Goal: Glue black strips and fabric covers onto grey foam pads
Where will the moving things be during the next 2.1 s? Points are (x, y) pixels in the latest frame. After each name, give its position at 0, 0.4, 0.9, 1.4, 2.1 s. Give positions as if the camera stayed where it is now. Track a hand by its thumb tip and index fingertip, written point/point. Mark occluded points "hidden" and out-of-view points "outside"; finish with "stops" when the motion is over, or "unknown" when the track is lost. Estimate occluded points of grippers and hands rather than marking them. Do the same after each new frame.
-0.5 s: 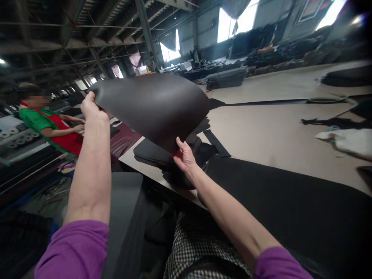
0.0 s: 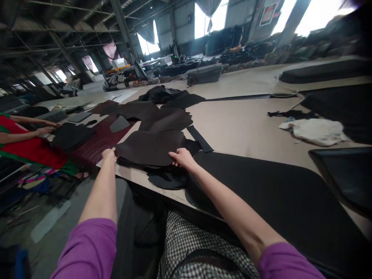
left hand: (119, 140)/(117, 141) (118, 148)/(110, 143) (217, 199)/(222, 190) (241, 211)/(237, 193) (242, 214)/(236, 196)
right hand: (168, 153)/(173, 159) (182, 149)/(188, 163) (315, 215)/(311, 216) (314, 234)/(301, 217) (311, 240)/(300, 220)

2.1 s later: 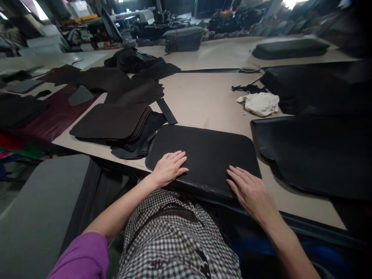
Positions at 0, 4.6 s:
stack of dark brown leather sheets: (113, 126) (106, 123)
left hand: (187, 171)/(187, 159) (91, 130)/(90, 130)
right hand: (229, 182)/(227, 171) (126, 122)/(137, 125)

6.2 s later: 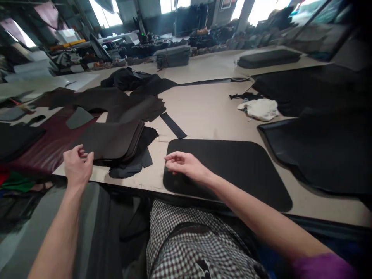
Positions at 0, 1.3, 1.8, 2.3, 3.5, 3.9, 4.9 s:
glue bottle with green nozzle: hidden outside outside (306, 177) (183, 168) (183, 172) (206, 139)
left hand: (94, 155)/(85, 147) (202, 182)/(204, 164) (202, 182)/(204, 165) (214, 184)/(208, 167) (218, 191)/(211, 172) stops
right hand: (166, 165)/(165, 160) outside outside (289, 178)/(278, 158) (185, 173)/(183, 158) (186, 178)/(182, 162) (203, 143)/(205, 131)

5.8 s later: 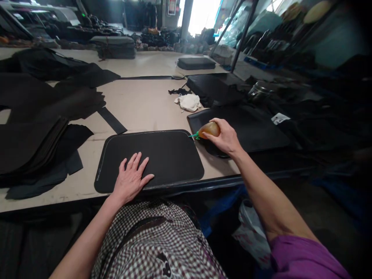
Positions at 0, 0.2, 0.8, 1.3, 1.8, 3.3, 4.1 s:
glue bottle with green nozzle: (209, 130) (217, 139) (235, 174) (186, 175) (126, 174) (269, 162) (264, 156)
left hand: (152, 175)/(148, 159) (152, 175)/(148, 159) (150, 173)/(147, 159) (128, 158)/(133, 150) (117, 146)/(131, 148) (177, 128)/(174, 128) (173, 129)/(171, 125)
right hand: (204, 134)/(209, 123) (213, 142)/(216, 131) (233, 176)/(236, 165) (184, 179)/(188, 166) (119, 179)/(125, 165) (256, 158)/(276, 158) (264, 161)/(284, 160)

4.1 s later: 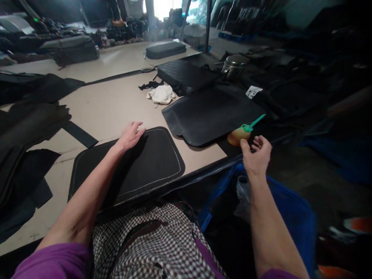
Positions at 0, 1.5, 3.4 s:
left hand: (144, 129)/(143, 125) (68, 175)/(70, 170) unknown
right hand: (240, 141)/(259, 135) (124, 227)/(111, 237) (22, 213)/(16, 238)

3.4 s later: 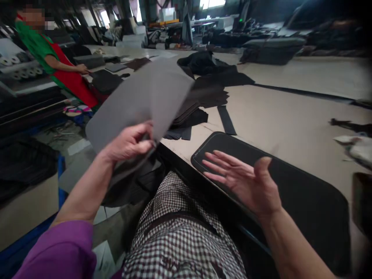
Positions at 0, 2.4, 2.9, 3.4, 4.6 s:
grey foam pad: (142, 105) (255, 167) (248, 172) (255, 174) (264, 183)
left hand: (148, 143)/(149, 141) (222, 147)/(218, 128) (221, 148)/(222, 134) (220, 150)/(221, 136) (212, 156)/(220, 142)
right hand: (259, 156)/(217, 156) outside/(370, 225) (354, 252)/(351, 225) (346, 250)/(347, 226) (329, 247)/(314, 232)

